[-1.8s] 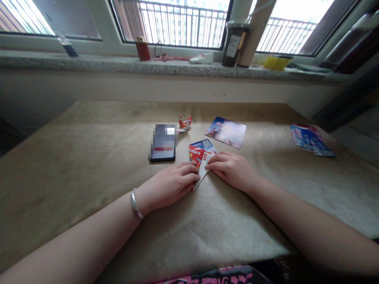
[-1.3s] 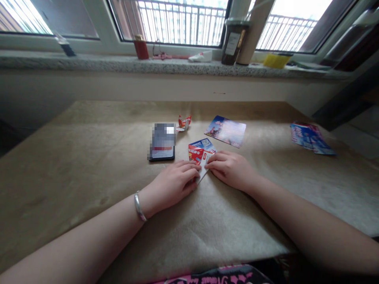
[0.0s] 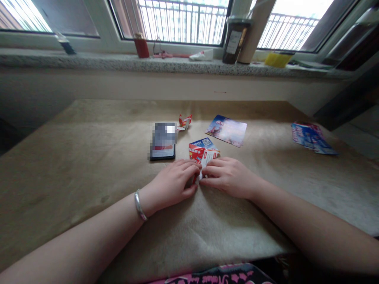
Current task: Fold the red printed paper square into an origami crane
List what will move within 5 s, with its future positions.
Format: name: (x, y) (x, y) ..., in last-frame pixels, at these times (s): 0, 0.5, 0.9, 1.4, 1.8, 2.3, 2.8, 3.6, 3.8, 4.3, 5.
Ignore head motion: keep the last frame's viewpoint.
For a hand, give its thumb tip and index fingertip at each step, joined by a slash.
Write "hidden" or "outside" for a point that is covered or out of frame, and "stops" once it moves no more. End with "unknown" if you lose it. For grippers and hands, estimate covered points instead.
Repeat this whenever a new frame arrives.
left hand: (196, 184)/(201, 176) (195, 185)/(204, 177) (195, 186)/(203, 179) (196, 186)/(207, 181) (196, 185)/(208, 179) (196, 185)/(208, 179) (196, 185)/(207, 179) (196, 185)/(208, 179) (196, 185)/(207, 180) (196, 185)/(207, 179) (195, 185)/(201, 183)
right hand: (207, 184)/(202, 183) (210, 179)/(204, 178) (213, 174)/(208, 176) (216, 172)/(210, 173) (212, 167)/(211, 167) (209, 168)/(213, 160) (213, 163)/(215, 158) (218, 157)/(219, 152) (219, 156)/(220, 152) (223, 153)/(220, 151) (220, 154)/(219, 149)

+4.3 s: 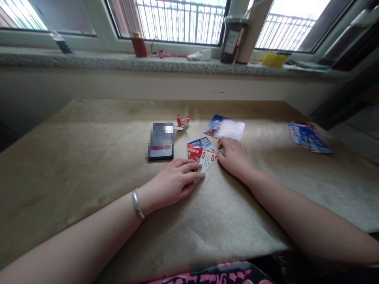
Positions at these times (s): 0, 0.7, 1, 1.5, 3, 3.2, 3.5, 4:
left hand: (195, 183)/(206, 178) (194, 184)/(200, 181) (192, 187)/(200, 182) (189, 181)/(201, 178) (189, 180)/(192, 180) (190, 180)/(198, 167) (192, 185)/(196, 170) (191, 185)/(200, 174)
right hand: (222, 152)/(219, 150) (219, 153)/(218, 148) (217, 154)/(214, 151) (206, 173)/(202, 175) (209, 171)/(203, 176) (209, 170)/(202, 177) (209, 164)/(208, 160) (209, 167)/(205, 148)

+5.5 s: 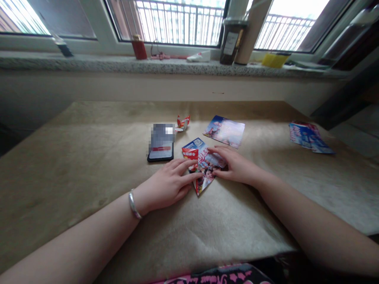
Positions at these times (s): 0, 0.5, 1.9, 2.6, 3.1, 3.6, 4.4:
red and blue printed paper square: (203, 163) (203, 164) (198, 162) (196, 161) (196, 160) (196, 158) (198, 157)
left hand: (191, 185)/(204, 176) (192, 179)/(191, 174) (196, 193)/(206, 181) (194, 200)/(209, 185) (195, 205)/(209, 188) (195, 206)/(209, 186) (198, 209)/(210, 181)
right hand: (213, 172)/(207, 150) (214, 175)/(209, 148) (216, 173)/(213, 171) (214, 162)/(213, 164) (215, 160)/(216, 158) (215, 158)/(213, 159) (217, 153)/(219, 155)

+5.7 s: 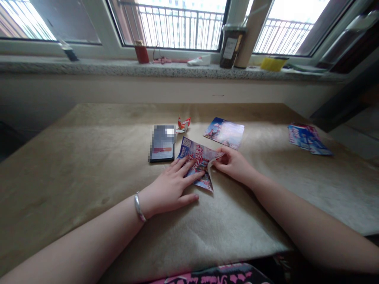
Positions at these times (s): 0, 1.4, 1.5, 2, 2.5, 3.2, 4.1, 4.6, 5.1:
red and blue printed paper square: (200, 159) (203, 156) (203, 156) (206, 157) (207, 163) (208, 162) (209, 152) stops
left hand: (199, 198)/(204, 173) (203, 185)/(206, 172) (202, 183)/(204, 179) (206, 173)/(207, 160) (211, 171)/(210, 160) (210, 168)/(213, 163) (205, 165)/(205, 163) (203, 166)/(204, 164) (205, 168)/(205, 166)
right hand: (212, 164)/(213, 158) (214, 160)/(215, 155) (215, 161)/(215, 155) (216, 163)/(220, 165) (219, 168)/(218, 171) (218, 168)/(219, 169) (221, 164)/(219, 164) (220, 164)/(218, 163) (217, 166)/(214, 169)

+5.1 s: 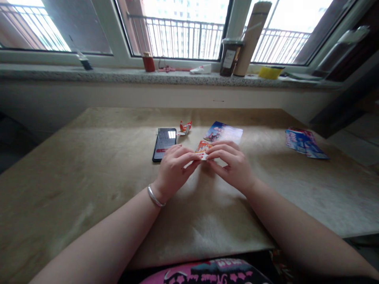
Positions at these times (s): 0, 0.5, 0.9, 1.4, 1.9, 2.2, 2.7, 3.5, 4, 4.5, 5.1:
red and blue printed paper square: (203, 151) (201, 153) (201, 152) (201, 153) (202, 157) (203, 153) (202, 153) (203, 157) (204, 152) (202, 149) (199, 144)
left hand: (200, 162)/(200, 161) (199, 164)/(201, 163) (201, 164)/(203, 162) (201, 164)/(201, 165) (201, 163)/(200, 166) (201, 163)/(201, 164) (201, 163)/(200, 166) (199, 161)/(197, 165) (197, 160)/(197, 159) (190, 150)/(189, 146) (186, 149)/(182, 141)
right hand: (210, 161)/(207, 162) (209, 163)/(207, 164) (207, 164)/(206, 165) (207, 165)/(205, 166) (207, 164)/(206, 165) (206, 163)/(204, 165) (208, 161)/(207, 165) (210, 161)/(208, 162) (212, 158)/(211, 160) (214, 156)/(213, 158) (210, 157)/(209, 159)

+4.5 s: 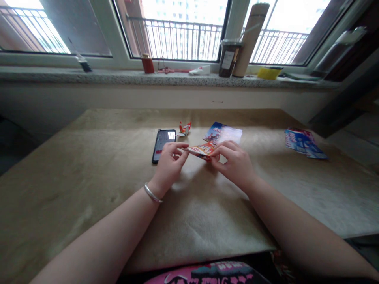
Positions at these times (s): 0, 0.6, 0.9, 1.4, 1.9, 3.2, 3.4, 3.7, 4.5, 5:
red and blue printed paper square: (202, 150) (198, 145) (199, 150) (200, 159) stops
left hand: (190, 152)/(189, 148) (186, 150)/(181, 143) (191, 159)/(193, 153) (192, 162)/(192, 159) (195, 165)/(188, 170) (203, 179)/(207, 177) (202, 182)/(207, 183) (203, 184)/(207, 182) (203, 184)/(206, 179) (201, 180)/(207, 179)
right hand: (214, 157)/(213, 159) (210, 158)/(209, 160) (210, 158)/(206, 152) (210, 168)/(209, 168) (214, 172)/(209, 169) (217, 173)/(211, 171) (217, 174)/(212, 171) (215, 170)/(212, 166) (213, 164)/(212, 165) (213, 157)/(212, 156)

